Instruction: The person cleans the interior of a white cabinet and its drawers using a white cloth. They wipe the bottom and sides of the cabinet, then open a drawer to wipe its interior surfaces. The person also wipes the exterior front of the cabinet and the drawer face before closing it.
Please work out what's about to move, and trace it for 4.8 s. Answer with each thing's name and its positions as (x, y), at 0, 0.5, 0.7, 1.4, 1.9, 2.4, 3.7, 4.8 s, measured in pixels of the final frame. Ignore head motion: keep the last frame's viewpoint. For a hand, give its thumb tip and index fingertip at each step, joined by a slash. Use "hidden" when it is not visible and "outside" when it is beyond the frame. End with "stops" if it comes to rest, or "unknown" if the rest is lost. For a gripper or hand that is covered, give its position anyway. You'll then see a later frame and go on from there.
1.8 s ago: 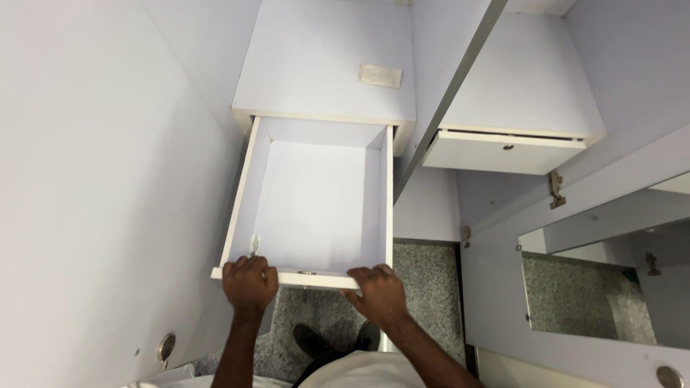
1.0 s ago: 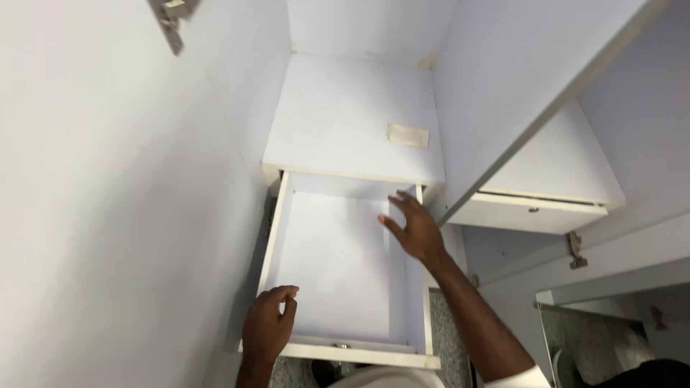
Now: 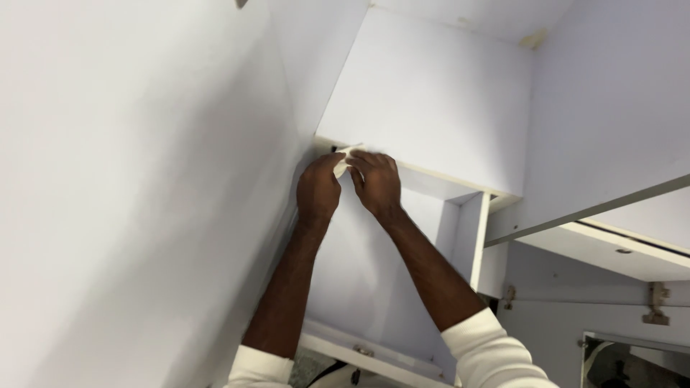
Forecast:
small white cloth: (345, 160) (328, 162) (327, 159) (322, 222) (304, 264) (293, 313) (446, 374) (452, 334)
left hand: (332, 170)/(341, 155) (322, 172)/(324, 168) (322, 175)/(322, 174) (318, 246)/(318, 246) (308, 303)/(306, 297) (307, 355)/(310, 339) outside (517, 377)/(509, 367)
right hand: (350, 171)/(349, 163) (336, 177)/(322, 151) (345, 185)/(321, 155) (336, 245)/(317, 226) (320, 294)/(308, 282) (313, 354)/(319, 348) outside (522, 377)/(519, 368)

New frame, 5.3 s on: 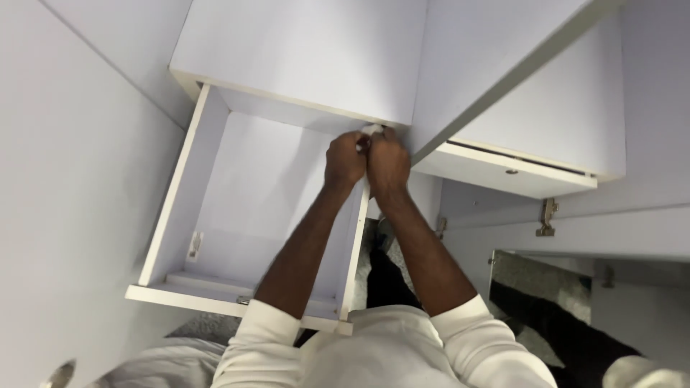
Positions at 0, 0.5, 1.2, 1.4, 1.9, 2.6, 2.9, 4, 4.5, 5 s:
small white cloth: (369, 136) (365, 150) (353, 237) (351, 282) (332, 278) (309, 257) (304, 254) (284, 155) (224, 104) (238, 110)
left hand: (365, 152)/(367, 148) (366, 151)/(369, 141) (360, 223)/(355, 222) (353, 273)/(351, 272) (327, 281)/(326, 274) (289, 242)/(303, 239) (293, 240)/(295, 232) (285, 187)/(281, 165) (243, 140)/(225, 117) (268, 151)/(242, 123)
right hand: (371, 147)/(375, 145) (370, 131)/(375, 137) (361, 219)/(358, 212) (353, 262)/(351, 257) (336, 263)/(343, 243) (316, 242)/(299, 224) (308, 226)/(300, 224) (311, 171)/(289, 158) (246, 112)/(225, 97) (251, 120)/(238, 108)

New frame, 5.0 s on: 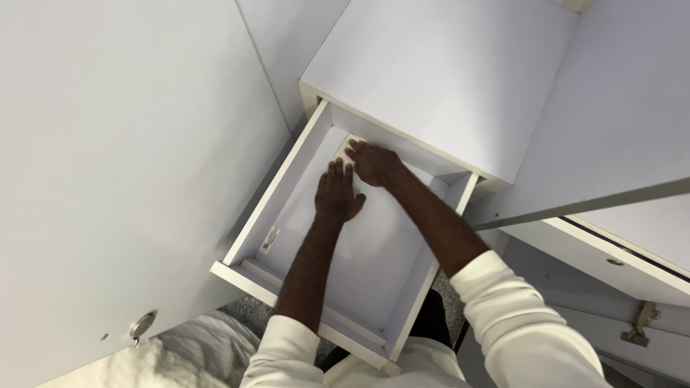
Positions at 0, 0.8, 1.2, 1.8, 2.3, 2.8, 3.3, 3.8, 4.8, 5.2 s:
small white cloth: (347, 152) hidden hidden (393, 327) (358, 274) (326, 226) (277, 242) (304, 235) (303, 338) (310, 347)
left hand: (361, 197)/(347, 164) (411, 273)/(421, 240) (399, 309)/(409, 284) (387, 339)/(393, 319) (381, 326)/(390, 307) (310, 260)/(318, 229) (291, 277)/(288, 272) (288, 264)/(293, 246) (284, 328)/(279, 333) (303, 330)/(298, 333)
right hand: (356, 165)/(347, 149) (427, 250)/(434, 240) (406, 289)/(414, 276) (405, 335)/(401, 328) (403, 326)/(384, 306) (350, 248)/(326, 219) (298, 268)/(272, 238) (337, 253)/(312, 230) (346, 356)/(315, 359) (349, 371)/(312, 356)

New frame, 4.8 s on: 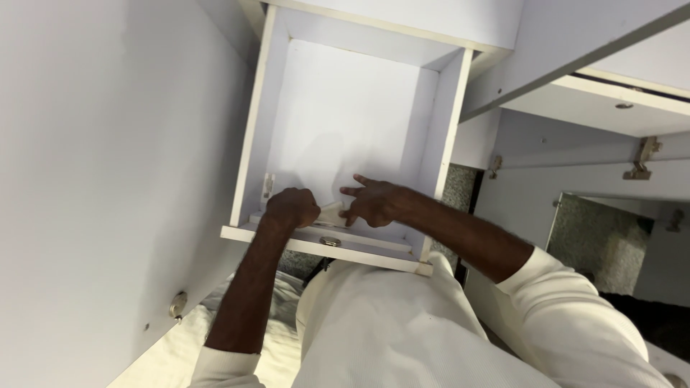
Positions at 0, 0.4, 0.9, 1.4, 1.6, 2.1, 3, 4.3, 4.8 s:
small white cloth: (330, 213) (339, 218) (370, 224) (360, 229) (346, 224) (344, 226) (331, 222) (404, 179) (392, 227)
left hand: (310, 210)/(306, 217) (327, 206)/(324, 211) (361, 216)/(360, 219) (354, 206)/(347, 219) (343, 206)/(344, 207) (322, 224)/(319, 224) (330, 208)/(317, 211) (393, 168)/(394, 171) (387, 223)/(390, 225)
right hand: (376, 214)/(347, 227) (382, 226)/(344, 226) (398, 229)/(401, 233) (378, 233)/(382, 237) (367, 230)/(361, 226) (349, 231)/(342, 220) (339, 229)/(333, 219) (422, 166)/(427, 172) (405, 221)/(405, 224)

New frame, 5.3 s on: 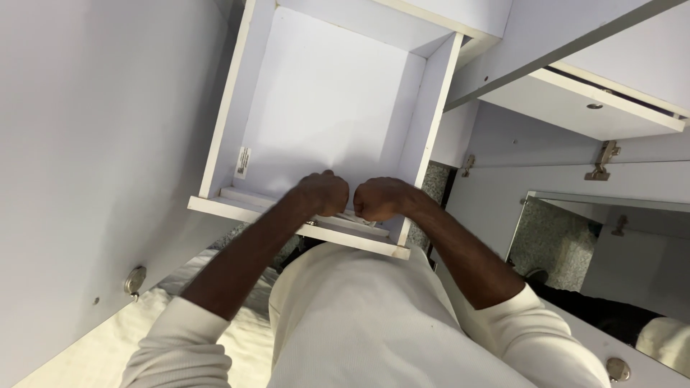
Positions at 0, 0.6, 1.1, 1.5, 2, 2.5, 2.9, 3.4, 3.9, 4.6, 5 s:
small white cloth: (355, 218) (332, 220) (298, 209) (294, 213) (309, 228) (305, 223) (343, 225) (448, 240) (454, 226) (439, 150) (440, 117)
left hand: (340, 209)/(338, 207) (325, 215)/(328, 214) (295, 205)/(296, 204) (290, 204)/(292, 203) (306, 224)/(304, 219) (301, 227)/(301, 219) (339, 225)/(341, 225) (444, 239)/(445, 232) (455, 247)/(454, 237) (438, 154)/(437, 139) (438, 113)/(435, 97)
right hand: (370, 216)/(369, 219) (344, 220)/(340, 215) (306, 209)/(302, 206) (309, 205)/(304, 203) (323, 223)/(322, 221) (306, 228)/(301, 214) (354, 227)/(347, 218) (456, 243)/(453, 234) (459, 235)/(451, 227) (441, 136)/(442, 121) (447, 98)/(444, 86)

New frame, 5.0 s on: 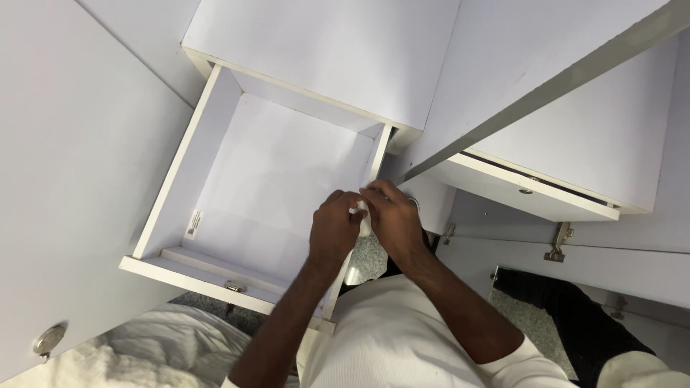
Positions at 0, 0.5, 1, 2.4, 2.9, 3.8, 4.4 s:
small white cloth: (363, 218) (365, 208) (359, 261) (256, 310) (193, 294) (135, 261) (108, 251)
left hand: (363, 214)/(359, 200) (366, 208)/(363, 194) (353, 257)/(356, 253) (255, 316)/(249, 305) (184, 298)/(178, 286) (129, 267)/(124, 261) (100, 254)/(91, 245)
right hand: (368, 202)/(363, 193) (373, 200)/(366, 188) (366, 233)/(355, 226) (267, 310)/(257, 306) (195, 293)/(184, 292) (146, 266)/(132, 257) (122, 251)/(97, 243)

